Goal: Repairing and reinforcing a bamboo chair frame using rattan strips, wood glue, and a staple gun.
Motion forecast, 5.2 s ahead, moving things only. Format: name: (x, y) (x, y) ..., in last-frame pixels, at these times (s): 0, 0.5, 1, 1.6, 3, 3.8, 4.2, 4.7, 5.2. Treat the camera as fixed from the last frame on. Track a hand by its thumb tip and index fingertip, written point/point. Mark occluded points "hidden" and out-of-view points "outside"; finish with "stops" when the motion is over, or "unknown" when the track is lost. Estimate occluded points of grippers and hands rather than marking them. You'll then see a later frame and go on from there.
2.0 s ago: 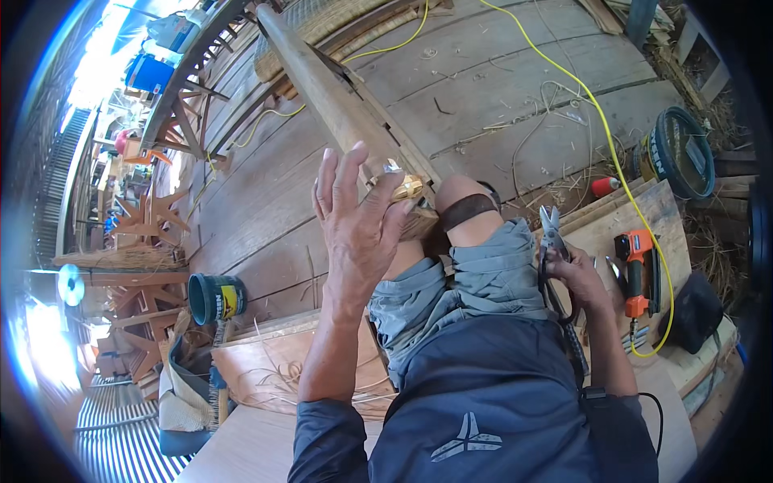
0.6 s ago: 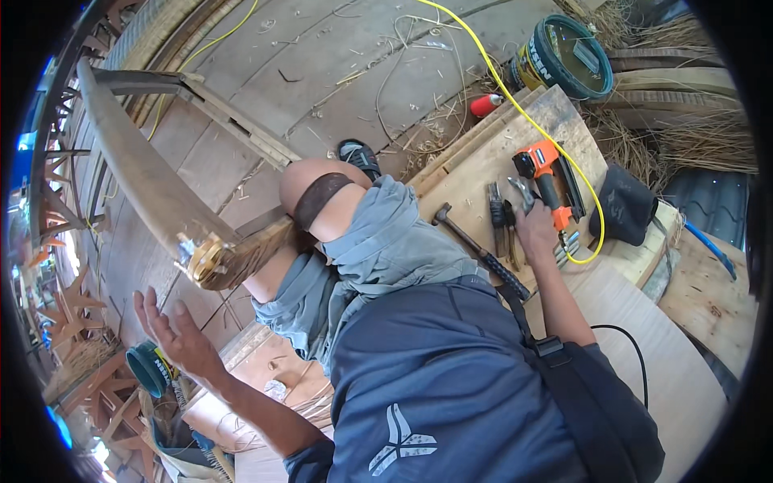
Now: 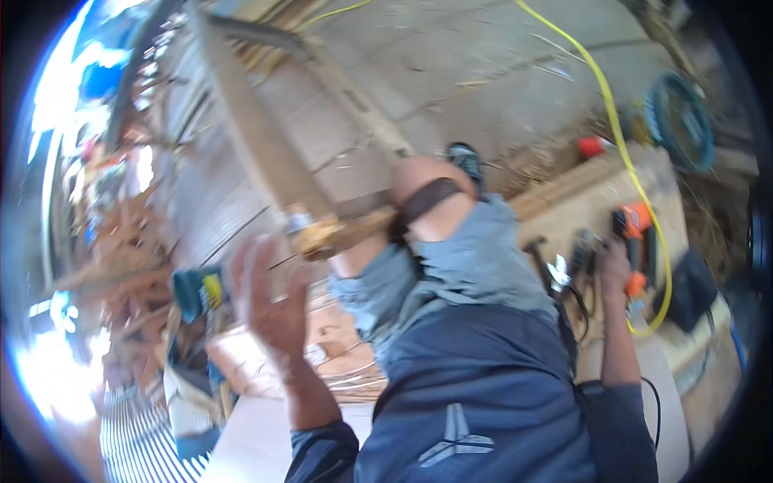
wooden chair frame: (284, 133) (257, 137) (258, 150) (270, 153) (273, 141) (270, 131) (257, 121) stops
dark-handled knife: (601, 254) (532, 241) (344, 245) (344, 235) (338, 241) (355, 254) (364, 207) (346, 212) (408, 339)
left hand: (302, 270)/(269, 243) (312, 259)/(304, 243) (316, 266)/(307, 248) (315, 259)/(307, 241) (311, 249)/(300, 227) (313, 240)/(303, 220) (310, 245)/(303, 219) (310, 246)/(300, 223) (282, 244)/(260, 221)
right hand: (602, 252)/(606, 242) (567, 184)/(556, 174) (367, 248)/(376, 246) (362, 254)/(371, 251) (371, 234)/(382, 228) (367, 242)/(368, 247) (351, 225)/(338, 195) (346, 229)/(328, 207) (414, 224)/(412, 232)

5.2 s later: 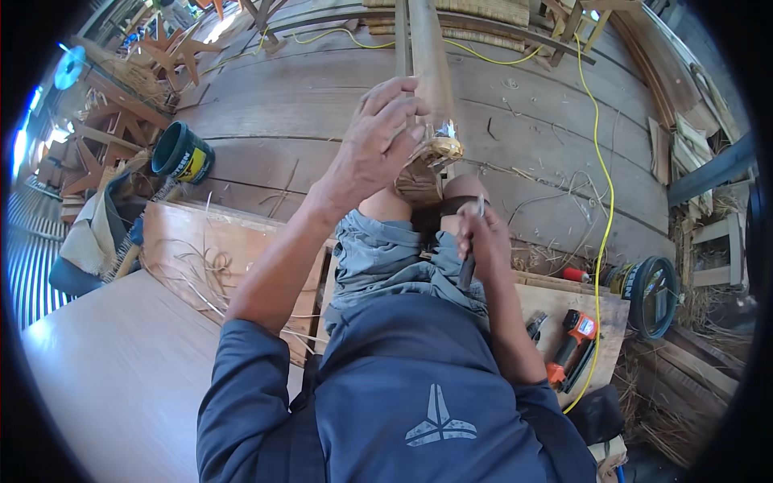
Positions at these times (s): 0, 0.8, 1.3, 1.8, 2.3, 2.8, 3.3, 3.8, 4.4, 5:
wooden chair frame: (429, 72) (428, 77) (422, 89) (415, 92) stops
dark-handled knife: (472, 248) (468, 215) (464, 193) (448, 240) (336, 103) (382, 83) (427, 197) (423, 196) (452, 124) (457, 115)
small hammer: (517, 301) (517, 301) (517, 301) (517, 301) (505, 320) (546, 285) (510, 257) (516, 226) (489, 136) (490, 112)
left hand: (416, 139)/(425, 113) (426, 164)/(439, 144) (429, 166)/(427, 141) (439, 250)/(444, 248) (311, 65)/(327, 43) (384, 104)/(367, 66) (474, 260)/(461, 245) (471, 252)/(466, 241) (478, 137)/(441, 133) (475, 115)/(445, 125)
right hand: (468, 211)/(459, 218) (467, 202)/(447, 213) (468, 192)/(451, 201) (461, 235)/(439, 242) (500, 315)/(505, 318) (560, 254)/(550, 256) (492, 264)/(496, 275) (510, 233)/(508, 240) (504, 137)/(500, 160) (497, 134)/(487, 151)

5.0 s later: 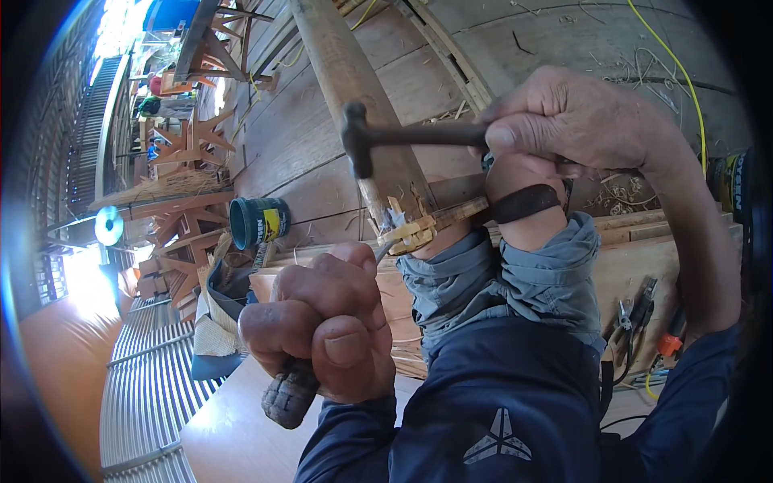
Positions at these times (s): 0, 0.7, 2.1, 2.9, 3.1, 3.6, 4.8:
wooden chair frame: (368, 109) (368, 109) (372, 109) (362, 99) (357, 82) (346, 70) (384, 71)
dark-handled knife: (320, 338) (312, 345) (337, 266) (329, 273) (337, 280) (361, 302) (647, 310)
small hammer: (453, 134) (457, 160) (510, 197) (555, 203) (568, 201) (645, 250) (621, 306)
left hand: (337, 339)/(328, 335) (306, 358)/(308, 361) (384, 250)/(382, 234) (400, 243)/(403, 225) (404, 239)/(406, 219) (425, 233)/(407, 208) (464, 215)/(416, 192)
right hand: (489, 155)/(497, 165) (500, 165)/(496, 168) (549, 203)/(536, 201) (542, 249)/(537, 220) (567, 237)/(561, 213) (639, 271)/(642, 268) (657, 304)/(666, 303)

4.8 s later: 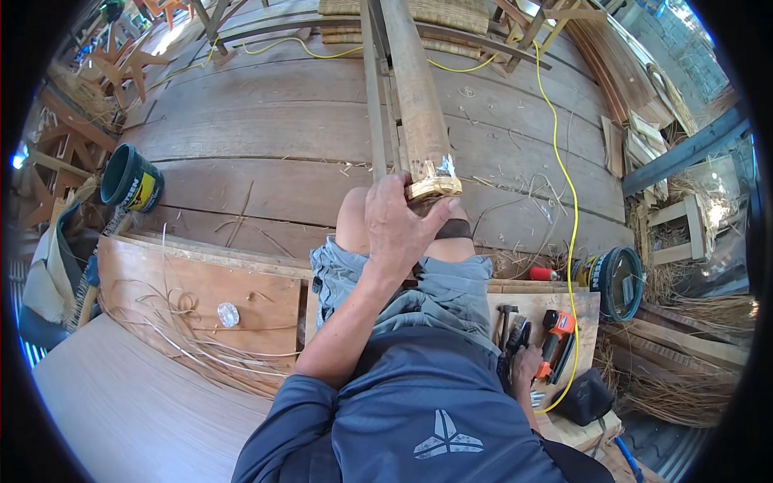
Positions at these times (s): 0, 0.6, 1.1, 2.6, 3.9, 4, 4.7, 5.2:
wooden chair frame: (411, 97) (412, 101) (396, 97) (425, 116) (420, 117) (411, 124) (404, 107) (411, 105)
small hammer: (504, 332) (504, 332) (504, 332) (504, 332) (504, 332) (504, 332) (520, 323) (519, 218)
orange staple gun: (554, 342) (554, 342) (554, 342) (577, 240) (570, 346) (563, 352) (550, 360) (550, 360)
left hand: (449, 204)/(411, 179) (446, 200)/(402, 168) (424, 196)/(387, 161) (466, 209)/(429, 201) (447, 204)/(420, 186) (427, 200)/(412, 183) (431, 210)/(405, 182) (445, 199)/(422, 191)
right hand: (524, 344)/(532, 344) (500, 335)/(509, 332) (529, 328)/(535, 324) (551, 323)/(549, 274) (557, 357)/(580, 349) (547, 358)/(571, 355) (512, 337)/(517, 333) (522, 262)/(526, 258)

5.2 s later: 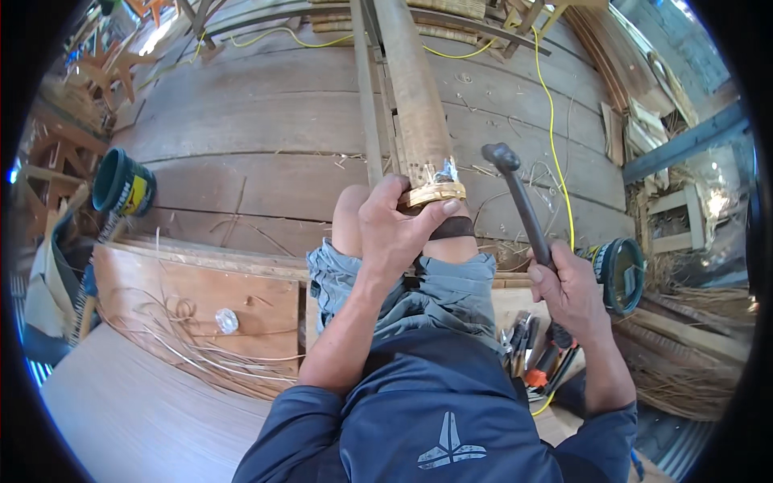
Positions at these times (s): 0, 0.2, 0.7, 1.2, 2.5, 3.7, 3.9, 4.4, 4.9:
wooden chair frame: (411, 97) (409, 104) (410, 112) (415, 95) (402, 107) (340, 97) stops
small hammer: (534, 229) (461, 230) (451, 210) (572, 230) (440, 249) hidden hidden hidden hidden
short rattan strip: hidden hidden hidden hidden hidden hidden hidden (280, 329) (258, 333)
left hand: (451, 202)/(425, 192) (456, 204)/(428, 199) (457, 204)/(429, 193) (425, 198)/(400, 185) (385, 207)/(352, 193) (340, 249)/(316, 229) (247, 317)/(247, 316) (272, 334)/(268, 326) (289, 313)/(287, 298)
right hand: (532, 269)/(536, 263) (532, 274)/(548, 268) (530, 256)/(544, 255) (528, 240)/(495, 248) (419, 249)/(394, 278) (523, 298)/(526, 298) (529, 247)/(529, 259) (470, 207)/(464, 213) (403, 267)/(397, 267)

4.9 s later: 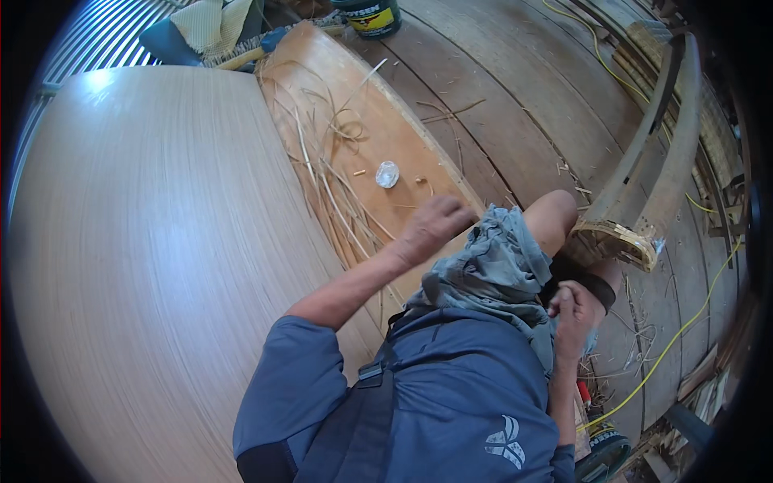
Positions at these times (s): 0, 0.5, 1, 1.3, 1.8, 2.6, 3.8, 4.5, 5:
wooden chair frame: (662, 151) (662, 151) (662, 151) (662, 151) (662, 151) (657, 173) (627, 142) stops
short rattan strip: (417, 211) (474, 274) (416, 217) (409, 208) (383, 216) hidden hidden (415, 207) (415, 207)
long rattan strip: hidden hidden hidden hidden hidden (617, 314) (668, 321) (683, 157) (679, 214)
left hand: (455, 225)/(470, 215) (498, 279)/(499, 271) (407, 221)/(408, 215) (414, 205)/(409, 202) (393, 206)/(396, 204) (540, 176)/(534, 150) (700, 182)/(704, 147) outside (675, 165)/(668, 157)
right hand: (567, 290)/(560, 285) (548, 269)/(540, 267) (527, 273)/(520, 270) (540, 274)/(532, 272) (540, 275)/(535, 275) (589, 339)/(585, 339) (659, 275)/(666, 263) (664, 314)/(653, 323) (678, 253)/(666, 250)

